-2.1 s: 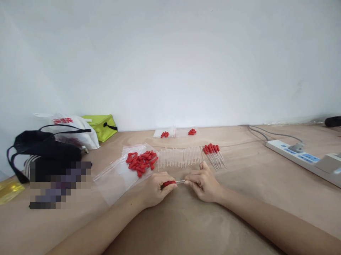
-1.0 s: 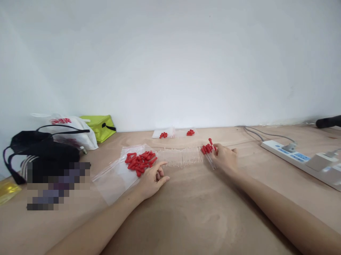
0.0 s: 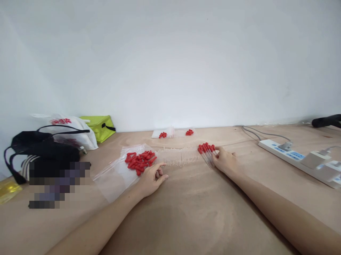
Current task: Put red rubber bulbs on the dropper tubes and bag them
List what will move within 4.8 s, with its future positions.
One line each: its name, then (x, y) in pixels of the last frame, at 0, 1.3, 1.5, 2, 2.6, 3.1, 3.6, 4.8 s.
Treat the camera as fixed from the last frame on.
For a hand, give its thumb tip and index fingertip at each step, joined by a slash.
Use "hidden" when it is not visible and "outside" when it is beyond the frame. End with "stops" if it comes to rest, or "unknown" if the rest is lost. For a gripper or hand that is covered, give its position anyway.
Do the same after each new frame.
red rubber bulb: hidden (148, 161) (154, 163) (169, 178) (169, 170) (171, 172) (170, 175) (168, 173)
clear glass dropper tube: hidden (196, 154) (197, 154) (187, 171) (184, 169) (180, 172) stops
left hand: (166, 176)/(167, 167) (153, 158)/(151, 159) (157, 162)/(157, 163) (171, 179)/(169, 178) (171, 171)/(173, 169) (172, 173)/(175, 175) stops
right hand: (214, 154)/(215, 150) (201, 153)/(199, 154) (202, 151)/(201, 152) (195, 172)/(197, 172) (189, 170)/(189, 172) (184, 174)/(185, 179) (185, 176)/(181, 179) (184, 175)/(184, 182)

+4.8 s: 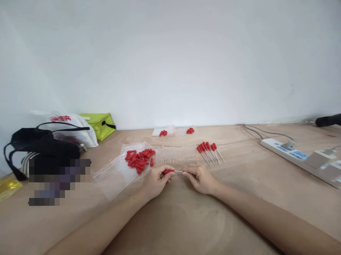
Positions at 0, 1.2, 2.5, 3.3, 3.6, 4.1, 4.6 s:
red rubber bulb: (168, 171) (170, 175) (198, 148) stops
clear glass dropper tube: (180, 172) (181, 175) (201, 159) stops
red rubber bulb: hidden hidden (152, 163) (150, 161) (160, 163) (172, 174) (171, 171)
clear glass dropper tube: hidden hidden hidden (192, 152) (193, 151) (190, 160) (183, 170)
left hand: (173, 173)/(175, 172) (176, 177)/(178, 177) (157, 163)/(152, 163) (154, 160)/(149, 163) (159, 165)/(159, 166) (173, 175)/(176, 176) (174, 172)/(177, 173)
right hand: (184, 173)/(185, 181) (183, 175)/(183, 181) (198, 151)/(198, 152) (196, 151)/(194, 151) (195, 149)/(196, 150) (197, 167)/(189, 163) (189, 174)/(182, 173)

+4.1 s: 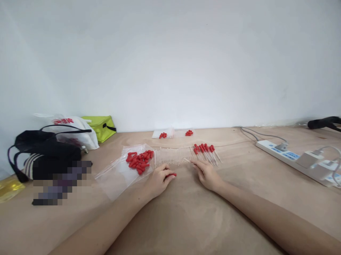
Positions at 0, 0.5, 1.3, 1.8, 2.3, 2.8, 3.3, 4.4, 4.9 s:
red rubber bulb: (173, 174) (172, 171) (174, 181) (177, 170) (198, 150) (197, 150) hidden (191, 154) (191, 154)
clear glass dropper tube: (190, 161) (182, 171) (183, 179) (185, 172) (201, 160) (200, 159) hidden hidden (199, 160)
red rubber bulb: hidden hidden hidden hidden hidden hidden (146, 164) (156, 163) (168, 166)
clear glass dropper tube: hidden hidden hidden hidden hidden hidden (191, 154) (191, 150) (181, 165)
left hand: (173, 175)/(176, 176) (174, 173)/(177, 174) (178, 182)/(179, 184) (172, 174)/(175, 166) (165, 172)/(167, 173) (166, 172)/(168, 174) (153, 163)/(149, 161) (158, 166)/(160, 163) (170, 167)/(173, 169)
right hand: (196, 168)/(188, 164) (188, 174)/(182, 174) (188, 179)/(183, 181) (188, 171)/(187, 172) (202, 150)/(203, 151) (199, 151)/(200, 153) (195, 151)/(194, 152) (197, 154)/(195, 154) (193, 170)/(183, 166)

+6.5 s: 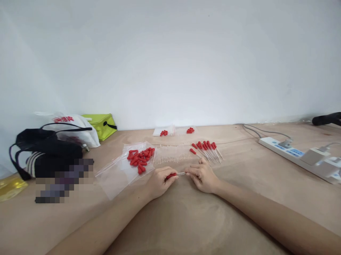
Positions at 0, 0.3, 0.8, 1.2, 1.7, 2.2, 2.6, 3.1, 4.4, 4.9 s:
red rubber bulb: (171, 176) (172, 177) (172, 174) (200, 139) (200, 146) hidden hidden hidden hidden hidden
clear glass dropper tube: (182, 174) (183, 174) (183, 172) (206, 146) (205, 153) hidden hidden hidden hidden hidden
red rubber bulb: hidden hidden hidden hidden hidden hidden (143, 158) (142, 155) (173, 171) (172, 173)
clear glass dropper tube: hidden hidden hidden hidden hidden hidden (188, 149) (189, 154) (182, 169) (183, 171)
left hand: (177, 176)/(178, 177) (178, 178)/(179, 180) (177, 175)/(178, 176) (170, 172)/(172, 166) (171, 173)/(173, 171) (167, 170)/(168, 169) (150, 155)/(146, 153) (145, 154)/(144, 153) (175, 172)/(178, 174) (176, 174)/(177, 177)
right hand: (189, 173)/(184, 175) (187, 174)/(183, 177) (184, 174)/(181, 174) (205, 147)/(204, 149) (196, 149)/(199, 152) (190, 148)/(192, 151) (190, 149)/(191, 149) (195, 159)/(192, 159) (187, 170)/(184, 172) (188, 172)/(184, 174)

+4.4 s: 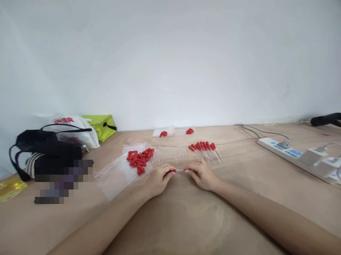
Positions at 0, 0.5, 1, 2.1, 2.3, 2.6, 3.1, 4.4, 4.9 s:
red rubber bulb: (173, 171) (171, 174) (173, 178) (199, 147) (199, 146) hidden hidden hidden hidden
clear glass dropper tube: (182, 170) (182, 172) (183, 176) (203, 154) hidden hidden hidden hidden hidden
red rubber bulb: hidden hidden hidden hidden hidden hidden (145, 156) (173, 169) (171, 173)
clear glass dropper tube: hidden hidden hidden hidden hidden (187, 154) (187, 151) (183, 169) (183, 171)
left hand: (174, 172)/(177, 174) (175, 175)/(177, 178) (178, 178)/(180, 181) (172, 175)/(174, 173) (172, 175)/(174, 173) (163, 165)/(162, 164) (150, 155)/(147, 157) (175, 171)/(177, 171) (175, 174)/(178, 176)
right hand: (186, 170)/(183, 173) (187, 172)/(184, 174) (185, 175)/(183, 179) (196, 150)/(200, 154) (193, 149)/(199, 151) (190, 150)/(193, 153) (192, 150)/(192, 152) (189, 170)/(186, 173) (191, 172)/(186, 174)

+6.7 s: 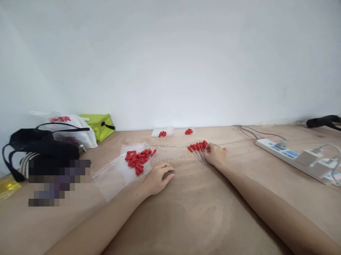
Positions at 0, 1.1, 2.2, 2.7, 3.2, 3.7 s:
red rubber bulb: (154, 152) (154, 152) (157, 145) (172, 165) (172, 166) (171, 174)
clear glass dropper tube: hidden (178, 158) (192, 156) (181, 163) (180, 165) (182, 172)
left hand: (173, 175)/(177, 173) (153, 159)/(148, 160) (160, 147)/(159, 148) (172, 166)/(173, 162) (175, 170)/(177, 168) (176, 174)/(178, 178)
right hand: (207, 150)/(206, 151) (179, 161)/(179, 163) (195, 158)/(189, 155) (187, 165)/(182, 164) (184, 168)/(180, 168) (186, 171)/(184, 173)

